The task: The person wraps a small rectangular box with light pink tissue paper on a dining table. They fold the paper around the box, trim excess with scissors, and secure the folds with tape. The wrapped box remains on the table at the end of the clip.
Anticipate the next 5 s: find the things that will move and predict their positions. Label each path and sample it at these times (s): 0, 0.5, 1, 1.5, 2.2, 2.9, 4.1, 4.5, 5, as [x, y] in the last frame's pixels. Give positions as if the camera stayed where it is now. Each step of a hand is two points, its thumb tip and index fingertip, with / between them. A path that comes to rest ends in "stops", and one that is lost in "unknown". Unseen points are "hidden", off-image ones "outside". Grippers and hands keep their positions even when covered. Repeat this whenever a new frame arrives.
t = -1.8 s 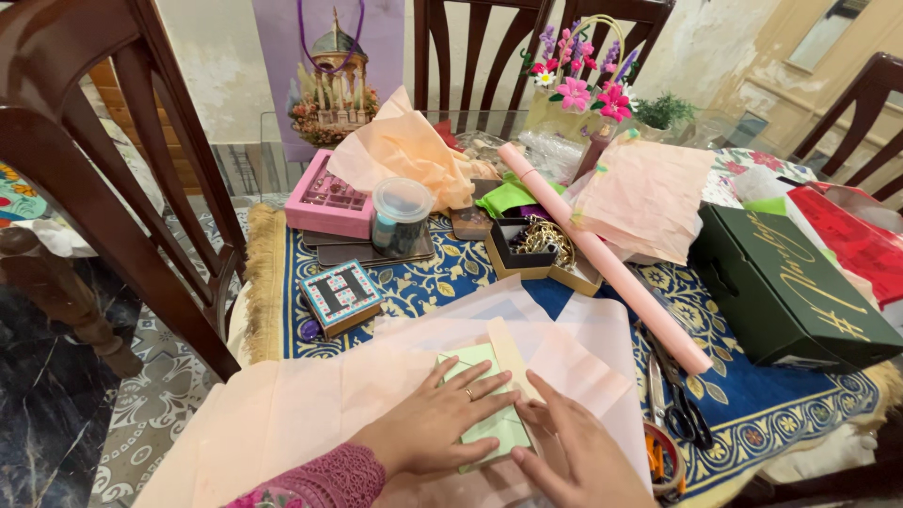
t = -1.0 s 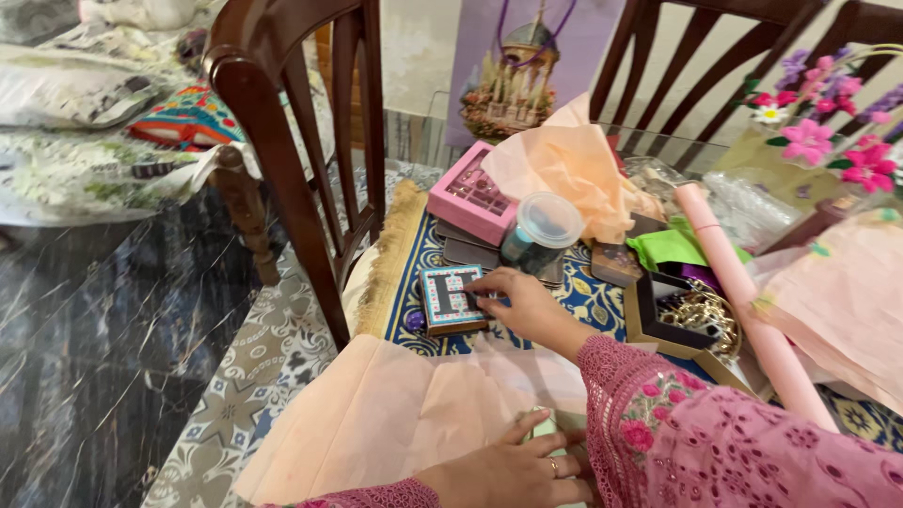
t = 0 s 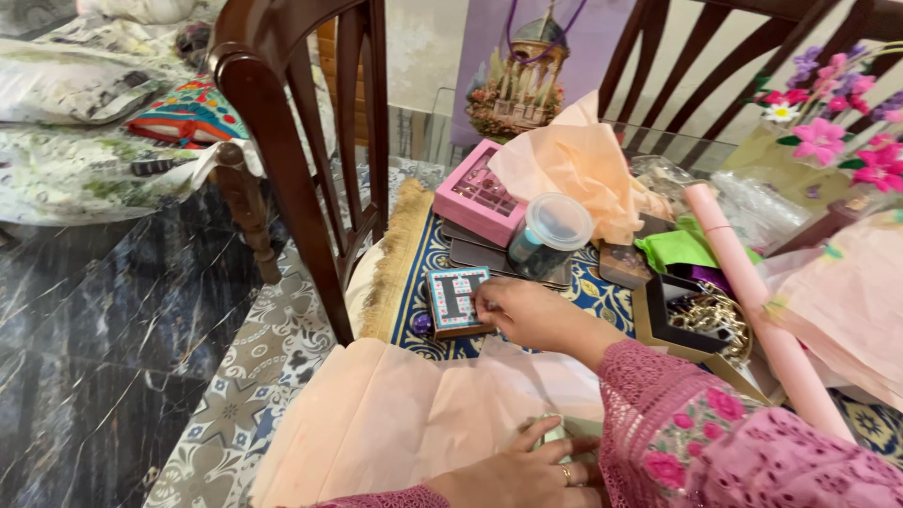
small light green box: [562, 444] [583, 485] [582, 495] [577, 485] [582, 491] [564, 479] [562, 469] [510, 444] [514, 457]
peach-pink wrapping tissue sheet: [416, 416] [416, 416] [416, 416] [444, 460] [462, 464] [447, 474] [386, 484] [332, 486] [385, 471]
left hand: [572, 503]/[599, 504] outside outside outside outside [310, 394]/[324, 408] [322, 447]/[325, 413] [486, 475]/[502, 446] [485, 471]/[478, 440]
right hand: [485, 318]/[485, 312] [724, 460]/[704, 457] [628, 490]/[622, 494] [611, 484]/[654, 487] [618, 480]/[636, 474] [594, 498]/[601, 506] [544, 495]/[628, 473] [484, 493]/[573, 467] outside/[568, 498]

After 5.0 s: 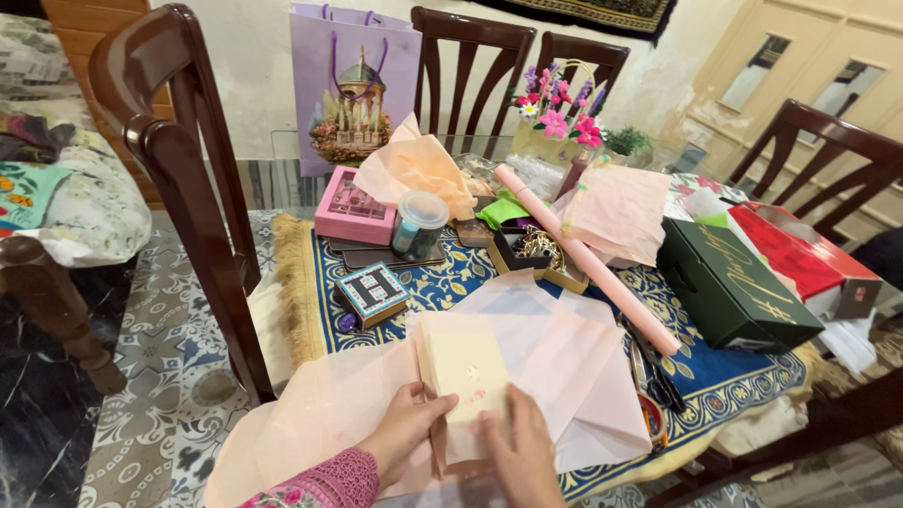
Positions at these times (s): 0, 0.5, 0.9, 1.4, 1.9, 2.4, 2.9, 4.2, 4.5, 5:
small light green box: [467, 378] [483, 381] [527, 376] [543, 364] [565, 306] [592, 263] [600, 305] [532, 314] [521, 313] [499, 345]
peach-pink wrapping tissue sheet: [395, 402] [415, 409] [480, 387] [497, 388] [517, 363] [542, 324] [553, 350] [479, 371] [474, 374] [469, 378]
large translucent pale pink sheet: [550, 367] [550, 367] [550, 367] [550, 367] [600, 425] [552, 421] [529, 408] stops
left hand: [453, 395]/[434, 387] [467, 406]/[460, 399] [507, 418]/[501, 400] [445, 398]/[360, 367] [503, 458]/[470, 347] [444, 421]/[441, 402] [475, 389]/[425, 372] [397, 444]/[359, 375] [417, 442]/[367, 369] [429, 444]/[372, 374]
right hand: [485, 417]/[511, 384] [513, 399]/[521, 394] [560, 380]/[571, 359] [561, 368]/[593, 342] [589, 308]/[610, 297] [618, 259]/[636, 257] [615, 306]/[652, 283] [541, 324]/[566, 277] [527, 340]/[544, 292] [486, 398]/[479, 354]

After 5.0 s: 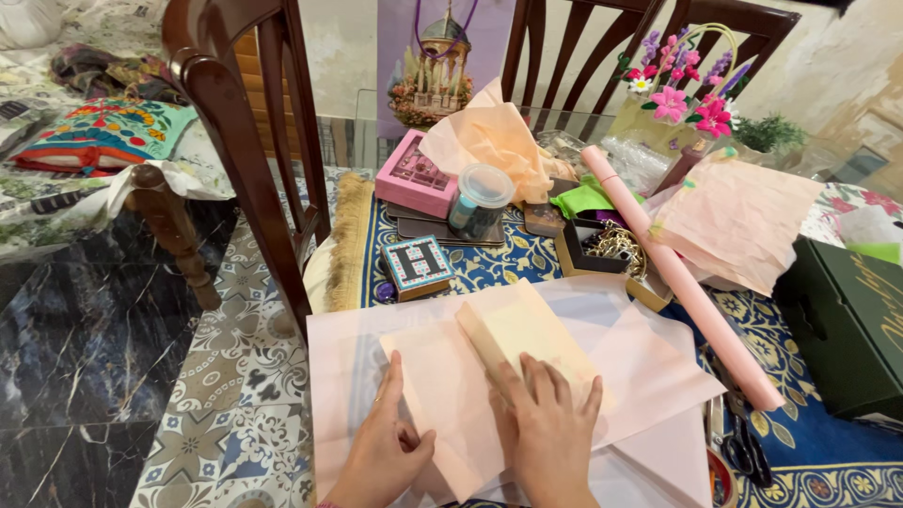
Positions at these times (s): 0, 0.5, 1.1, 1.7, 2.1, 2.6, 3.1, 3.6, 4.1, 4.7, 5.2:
peach-pink wrapping tissue sheet: [487, 381] [493, 381] [524, 365] [528, 359] [534, 353] [535, 357] [535, 354] [534, 356] [528, 358] [526, 365] [523, 363]
left hand: [432, 437]/[391, 350] [442, 431]/[392, 355] [482, 354]/[479, 279] [503, 301]/[492, 294] [532, 342]/[527, 328] [543, 372]/[548, 338] [540, 370]/[534, 343] [542, 371]/[556, 322] [535, 379]/[557, 330] [535, 378]/[550, 305] [531, 369]/[546, 336]
right hand: [504, 406]/[506, 357] [448, 495]/[460, 417] [562, 384]/[565, 385] [575, 374]/[586, 391] [574, 375]/[587, 381] [572, 413]/[582, 386] [589, 395]/[593, 393] [601, 392]/[605, 390] [538, 396]/[555, 350] [564, 348]/[566, 349] [565, 350]/[561, 356]

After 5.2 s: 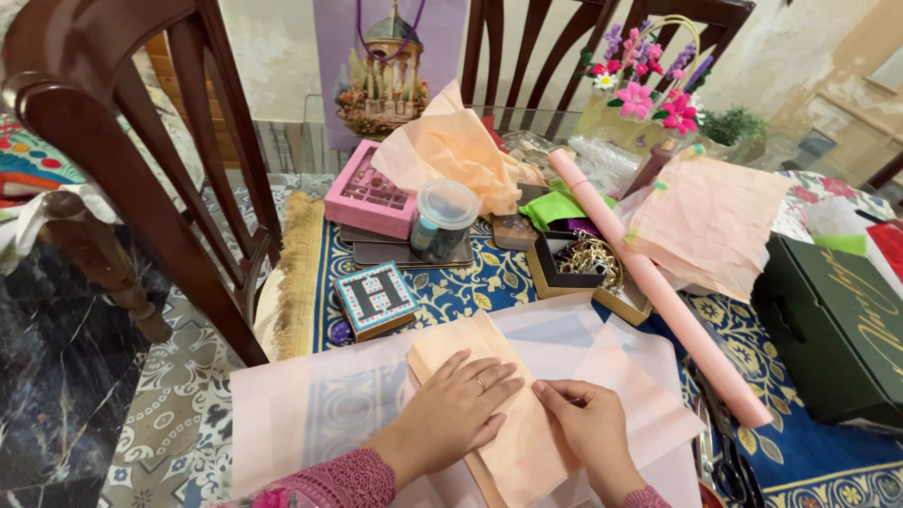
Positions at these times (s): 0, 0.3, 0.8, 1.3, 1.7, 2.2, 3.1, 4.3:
small light green box: [491, 406] [490, 408] [496, 413] [506, 424] [478, 461] stops
peach-pink wrapping tissue sheet: [494, 406] [493, 409] [499, 414] [509, 424] [478, 461] stops
large translucent pale pink sheet: [381, 416] [381, 416] [381, 416] [381, 416] [443, 488] [407, 465] [418, 485] outside
tape roll with red core: [711, 497] [711, 497] [711, 497] [719, 506] outside outside hidden outside
left hand: [502, 421]/[517, 380] [501, 424]/[524, 384] [523, 476]/[524, 382] [525, 469]/[530, 380] [460, 398]/[458, 329] [218, 456]/[238, 452] [299, 407]/[304, 420] [323, 310]/[318, 365]
right hand: [539, 388]/[535, 392] [544, 390]/[535, 398] [568, 403]/[554, 400] [715, 494]/[739, 491] [661, 477]/[702, 444] outside/[405, 499] [652, 476]/[688, 467] outside

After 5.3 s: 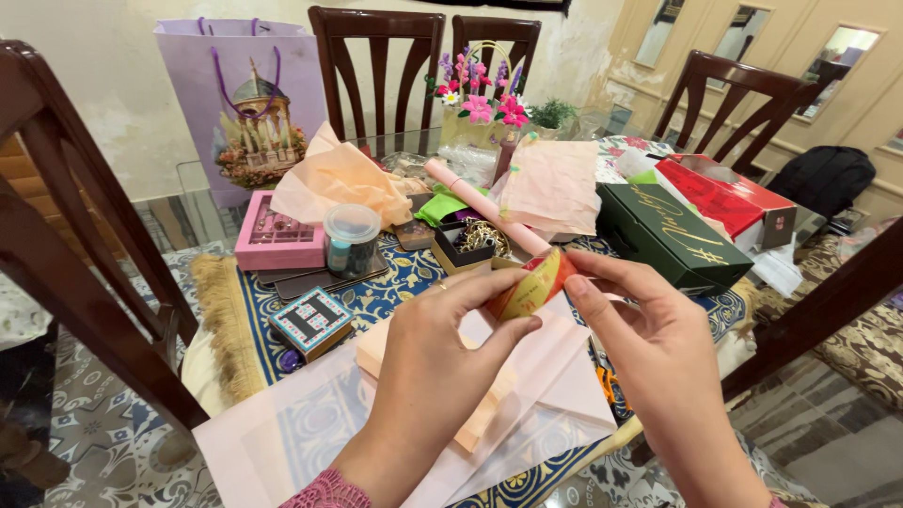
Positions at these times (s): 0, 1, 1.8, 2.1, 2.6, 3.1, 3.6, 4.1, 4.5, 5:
tape roll with red core: [531, 286] [436, 429] [485, 465] [428, 444] [384, 461] [410, 439] [452, 461] [462, 466] [389, 452] [352, 453]
orange-handled scissors: [604, 374] [604, 374] [604, 374] [601, 367] [649, 367] [631, 452] [604, 464] [605, 475] [649, 438] [621, 361]
left hand: [535, 324]/[519, 271] [464, 425]/[456, 403] [513, 397]/[527, 382] [443, 381]/[455, 357] [423, 405]/[434, 361] [443, 371]/[460, 352] [489, 399]/[504, 371] [494, 402]/[509, 373] [430, 396]/[432, 343] [356, 440]/[377, 378]
right hand: [584, 284]/[574, 257] [522, 385]/[522, 385] [616, 355]/[622, 338] [599, 384]/[617, 368] [665, 384]/[673, 338] [669, 491]/[652, 456] outside/[626, 467] outside [630, 463]/[635, 447] [613, 390]/[638, 366]

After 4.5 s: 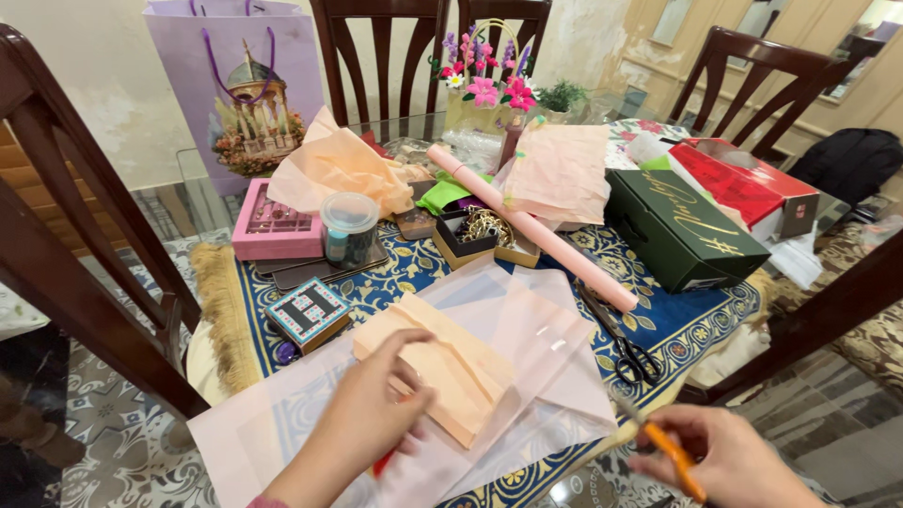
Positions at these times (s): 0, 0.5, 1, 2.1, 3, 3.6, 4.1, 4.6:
small light green box: [435, 364] [435, 364] [435, 364] [435, 364] [400, 348] [401, 343] [411, 345] [402, 334]
peach-pink wrapping tissue sheet: [437, 364] [437, 364] [437, 364] [437, 364] [394, 343] [389, 332] [401, 335] [390, 323]
tape roll with red core: [387, 449] [351, 448] [320, 446] [358, 455] stops
orange-handled scissors: [656, 437] [630, 356] [624, 359] [625, 375] stops
left hand: [428, 393]/[431, 338] [355, 435]/[376, 373] [368, 453]/[404, 382] [408, 390]/[418, 360] [448, 405]/[465, 356] [448, 403]/[460, 359] [451, 403]/[452, 341] [456, 382]/[455, 323]
right hand: [635, 463]/[641, 446] [621, 385]/[647, 361] [630, 373]/[638, 356] [486, 372]/[476, 370] [482, 346]/[481, 346] [466, 335]/[469, 343] [470, 338]/[512, 343] [493, 344]/[497, 330]

